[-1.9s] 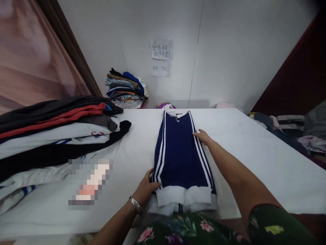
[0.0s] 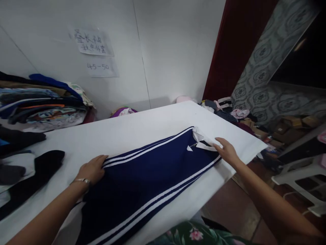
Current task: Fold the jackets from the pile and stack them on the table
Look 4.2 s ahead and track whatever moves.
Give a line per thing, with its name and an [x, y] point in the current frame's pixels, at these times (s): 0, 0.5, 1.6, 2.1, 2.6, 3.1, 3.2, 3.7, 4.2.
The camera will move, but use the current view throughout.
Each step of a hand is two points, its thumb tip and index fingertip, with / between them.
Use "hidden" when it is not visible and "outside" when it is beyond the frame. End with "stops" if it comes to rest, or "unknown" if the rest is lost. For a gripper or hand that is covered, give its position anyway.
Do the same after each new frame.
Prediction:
navy jacket with white stripes: [148, 178] [149, 174] [152, 178] [153, 181] [150, 183] [158, 177] [160, 175] [160, 173] [162, 175]
left hand: [100, 169]/[107, 156] [110, 176]/[116, 163] [106, 165]/[110, 158] [108, 163]/[107, 168] [111, 165]/[105, 170] [91, 180]/[82, 187] [88, 182]/[77, 191] [95, 178]/[86, 178] [69, 200]/[62, 204]
right hand: [213, 144]/[214, 139] [191, 140]/[188, 139] [186, 132]/[183, 129] [186, 132]/[186, 133] [186, 131]/[189, 133] [187, 131]/[188, 132] [187, 132]/[189, 132] [176, 144]/[174, 139] [173, 152]/[171, 144]

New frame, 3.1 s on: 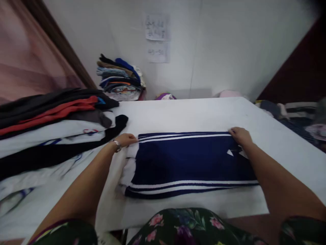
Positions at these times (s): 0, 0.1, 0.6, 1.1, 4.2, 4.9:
navy jacket with white stripes: [186, 162] [189, 161] [189, 160] [191, 163] [176, 160] [176, 155]
left hand: [140, 142]/[134, 144] [139, 143]/[132, 146] [142, 142]/[136, 139] [128, 149]/[124, 150] unknown
right hand: [229, 131]/[229, 131] [228, 131]/[229, 132] [211, 139]/[210, 134] [209, 146]/[207, 138] [237, 144]/[236, 139] [237, 142]/[232, 139]

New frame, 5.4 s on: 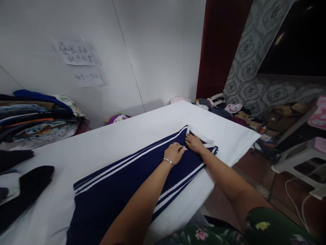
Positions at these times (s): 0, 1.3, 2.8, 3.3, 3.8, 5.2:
navy jacket with white stripes: [142, 180] [137, 179] [155, 180] [155, 180] [155, 180] [152, 181]
left hand: [184, 147]/[182, 149] [178, 154]/[173, 146] [135, 190]/[132, 178] [85, 207]/[60, 214] [86, 240]/[82, 225] outside/[94, 243]
right hand: [186, 141]/[183, 140] [180, 137]/[181, 132] [163, 165]/[161, 155] [166, 165]/[163, 160] [191, 177]/[184, 170] [206, 158]/[197, 154]

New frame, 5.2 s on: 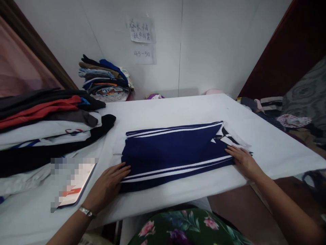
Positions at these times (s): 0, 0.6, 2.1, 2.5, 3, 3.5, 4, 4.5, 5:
left hand: [119, 182]/[132, 171] [138, 138]/[139, 135] [143, 135]/[140, 137] [136, 142]/[133, 141] [126, 153]/[115, 153] [124, 152]/[119, 153] [123, 154]/[114, 158] [120, 152]/[115, 154] [143, 163]/[142, 162]
right hand: [233, 157]/[224, 150] [215, 133]/[209, 129] [205, 126]/[206, 127] [222, 139]/[220, 140] [209, 143]/[210, 143] [208, 137]/[209, 138] [209, 139]/[210, 139] [209, 138]/[210, 139] [206, 137]/[206, 138]

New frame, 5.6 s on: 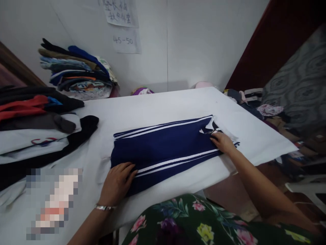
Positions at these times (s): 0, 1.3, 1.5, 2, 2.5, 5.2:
navy jacket with white stripes: [166, 150] [168, 151] [168, 151] [168, 151] [168, 151] [190, 146]
left hand: [137, 170]/[137, 166] [133, 160]/[138, 154] [134, 151]/[136, 145] [139, 152]/[134, 144] [141, 151]/[135, 144] [209, 123]/[205, 124]
right hand: [211, 138]/[209, 136] [204, 138]/[195, 134] [195, 130]/[192, 125] [194, 123]/[200, 119] [182, 137]/[182, 130] unknown

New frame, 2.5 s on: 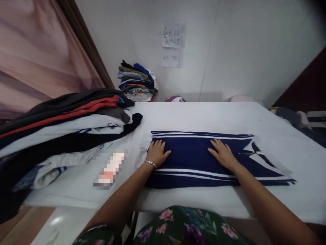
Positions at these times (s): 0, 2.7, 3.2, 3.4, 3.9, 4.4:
navy jacket with white stripes: [199, 158] [219, 161] [219, 156] [222, 154] [225, 157] [223, 157]
left hand: [169, 150]/[166, 143] [249, 140]/[243, 141] [251, 160]/[241, 145] [256, 161]/[245, 146] [218, 136]/[212, 128] [209, 130]/[203, 130]

